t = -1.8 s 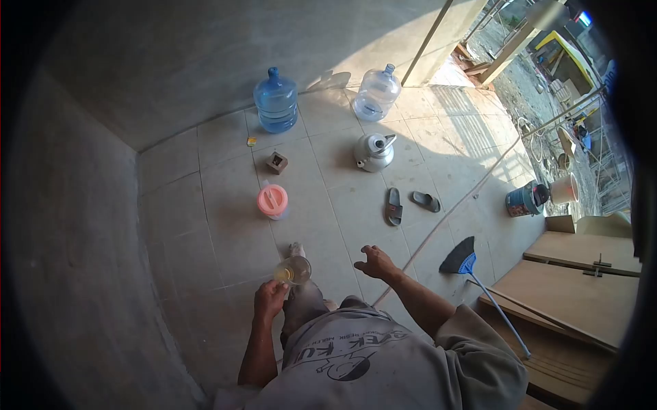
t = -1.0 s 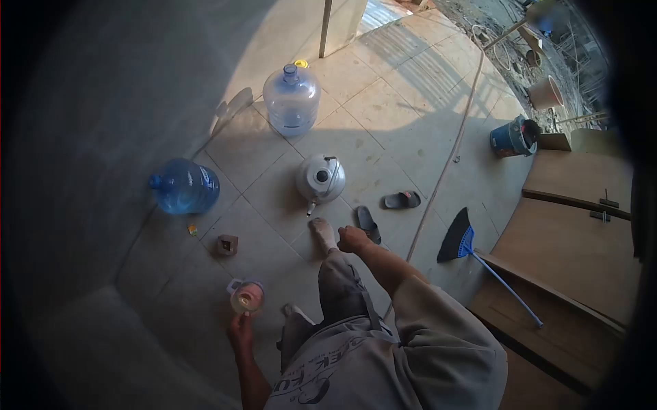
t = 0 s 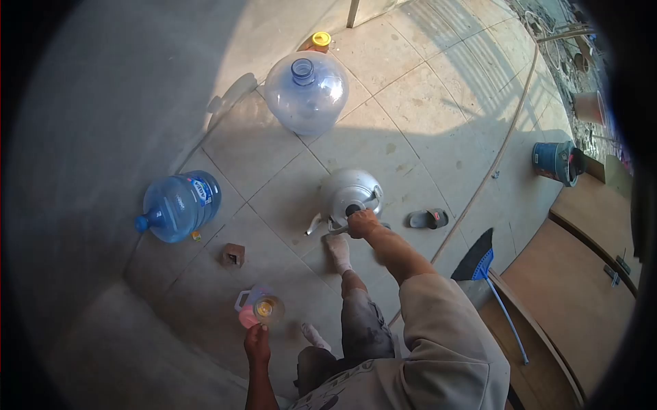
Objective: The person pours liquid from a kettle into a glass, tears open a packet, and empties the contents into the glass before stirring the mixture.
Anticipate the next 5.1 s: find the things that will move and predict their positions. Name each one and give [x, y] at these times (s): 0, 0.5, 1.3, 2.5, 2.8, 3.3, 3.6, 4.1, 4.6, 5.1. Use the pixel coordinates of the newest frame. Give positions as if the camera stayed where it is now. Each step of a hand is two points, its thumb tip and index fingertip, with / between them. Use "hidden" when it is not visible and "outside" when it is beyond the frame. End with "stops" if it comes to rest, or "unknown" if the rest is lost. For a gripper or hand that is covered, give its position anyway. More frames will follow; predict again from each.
clear glass mug: [268, 309] [275, 286] [322, 334] [569, 148] [531, 62] [581, 37] [589, 58] [589, 58] hidden hidden
silver metal kettle: [351, 200] [405, 290] outside [571, 265] [592, 200] [591, 133] [577, 122] [582, 128] [591, 92] hidden
left hand: [265, 327]/[264, 325] [268, 303]/[265, 303] [306, 346]/[298, 333] [563, 150]/[542, 149] [530, 61]/[515, 63] [579, 33]/[571, 33] [588, 53]/[581, 49] [590, 53]/[583, 49] unknown
right hand: [354, 230]/[355, 227] [395, 353]/[381, 334] outside [629, 280]/[626, 265] [635, 201]/[631, 195] unknown

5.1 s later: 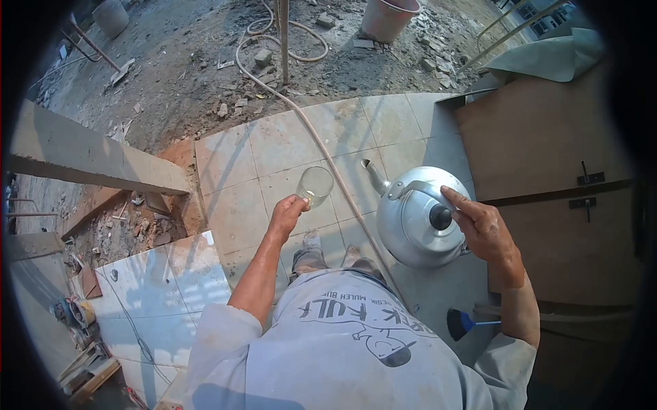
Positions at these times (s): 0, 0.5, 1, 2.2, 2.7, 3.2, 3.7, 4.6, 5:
clear glass mug: [314, 187] [351, 186] [371, 190] [362, 197] [335, 199] [317, 239] [338, 379] outside outside
silver metal kettle: [424, 217] [439, 233] [470, 234] [456, 263] [419, 264] [443, 291] [396, 302] [330, 400] [340, 406]
left hand: [305, 200]/[306, 208] [340, 199]/[331, 203] [360, 201]/[349, 203] [350, 209]/[340, 212] [324, 214]/[319, 218] [317, 259]/[319, 264] [351, 384]/[355, 377] outside outside
right hand: [457, 213]/[446, 189] [461, 202]/[444, 181] [475, 208]/[457, 184] [470, 218]/[451, 195] [447, 221]/[424, 197] [472, 242]/[440, 231] [394, 292]/[387, 279] [336, 399]/[332, 395] [342, 404]/[339, 401]

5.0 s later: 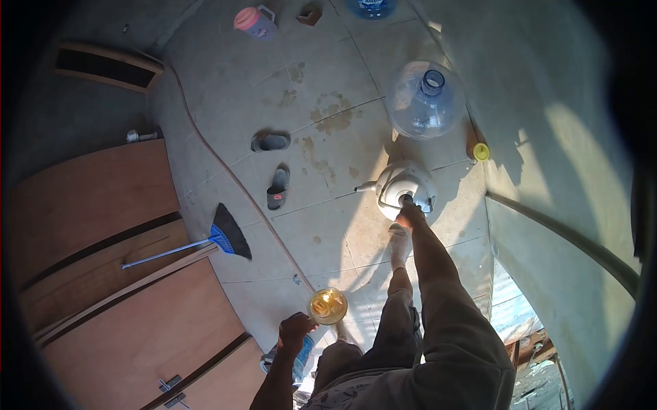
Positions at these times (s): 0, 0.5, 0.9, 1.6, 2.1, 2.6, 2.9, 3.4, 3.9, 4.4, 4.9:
clear glass mug: [327, 305] [319, 249] [351, 247] hidden hidden hidden hidden hidden hidden hidden hidden
silver metal kettle: [406, 192] [396, 174] [397, 165] stops
left hand: [313, 326]/[314, 325] [307, 272]/[308, 271] [312, 277]/[311, 288] unknown
right hand: [404, 217]/[407, 205] [387, 193]/[394, 172] [361, 311]/[350, 197] unknown

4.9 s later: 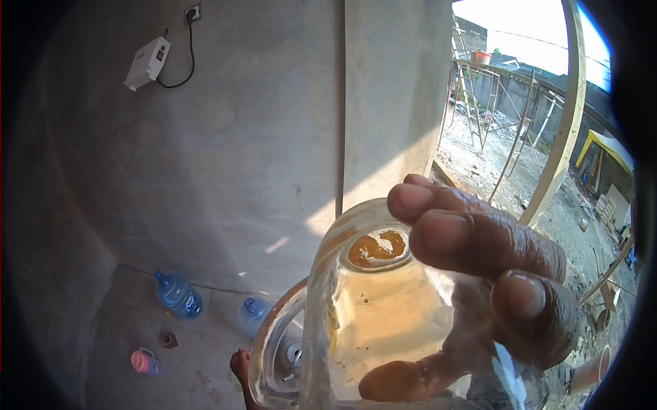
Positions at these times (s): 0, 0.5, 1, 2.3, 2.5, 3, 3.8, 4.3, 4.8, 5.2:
clear glass mug: [393, 310] [359, 329] [340, 296] [412, 174] [465, 177] [470, 285] [490, 275] [476, 248] [452, 214] [430, 173]
left hand: [240, 349]/[247, 356] [237, 351]/[242, 358] [239, 345]/[243, 352] [263, 321]/[267, 327] [279, 310]/[283, 317] [372, 293]/[370, 300] [479, 272]/[473, 280] [467, 244]/[466, 253] [446, 216]/[445, 223] [430, 174]/[430, 181]
right hand: outside/[481, 262] [356, 399]/[460, 322] [343, 372]/[373, 260] [406, 296]/[446, 98] [451, 264]/[492, 119] [476, 276]/[466, 281] [492, 275]/[491, 276] [476, 247]/[475, 245] [455, 218]/[452, 211] [438, 174]/[433, 172]

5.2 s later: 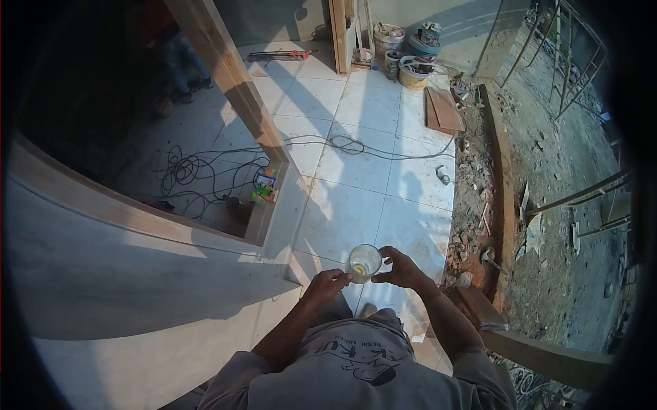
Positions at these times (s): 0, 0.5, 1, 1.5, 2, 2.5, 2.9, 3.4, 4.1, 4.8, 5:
clear glass mug: [362, 263] [339, 127] [336, 71] [305, 46] [271, 23] [287, 18] [296, 12] [300, 8] [306, 9] [303, 11] [296, 14]
left hand: [351, 276]/[346, 284] [333, 135]/[332, 145] [331, 72]/[332, 79] [305, 47]/[307, 51] [273, 22]/[276, 26] [287, 17]/[288, 19] [295, 11]/[294, 14] [299, 8]/[297, 12] [303, 8]/[301, 11] [300, 10]/[297, 13] [295, 13]/[290, 15]
right hand: [373, 280]/[380, 254] [392, 155]/[394, 142] [387, 79]/[390, 79] [346, 45]/[350, 48] [307, 18]/[311, 19] [321, 16]/[326, 16] [326, 20]/[328, 23] [333, 13]/[343, 11] [332, 14]/[339, 13] [333, 22]/[335, 24] [339, 22]/[339, 24]

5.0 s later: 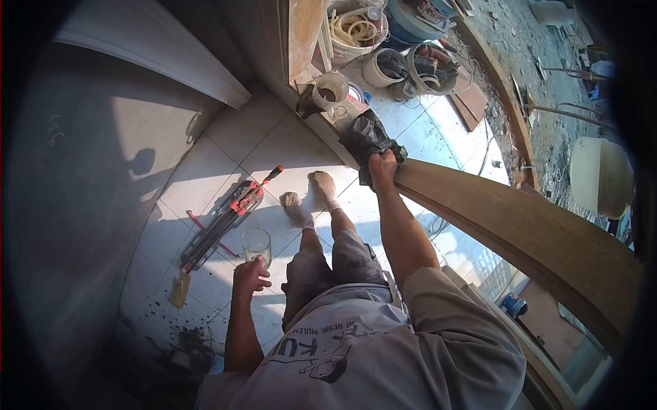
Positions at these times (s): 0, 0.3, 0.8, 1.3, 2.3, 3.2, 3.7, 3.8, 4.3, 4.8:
clear glass mug: [257, 247] [261, 319] [263, 325] [254, 308] [255, 290] [251, 286] [245, 283] [244, 279] [248, 273] [237, 275]
black plastic bag: [370, 142] [371, 143] [371, 142] [372, 146] [377, 133] [377, 138] [375, 142] [373, 145] [371, 158] [357, 182]
left hand: [261, 257]/[264, 270] [269, 324]/[267, 333] [261, 322]/[267, 332] [253, 308]/[260, 322] [255, 294]/[265, 306] [251, 289]/[263, 300] [248, 288]/[256, 297] [247, 285]/[257, 296] [250, 281]/[257, 287] [242, 284]/[251, 287]
right hand: [375, 153]/[374, 156] [370, 159]/[367, 159] [365, 156]/[368, 160] [367, 153]/[372, 154] [386, 131]/[385, 125] [385, 127]/[390, 130] [383, 147]/[386, 146] [385, 149]/[384, 147] [396, 141]/[396, 147] [373, 165]/[381, 166]

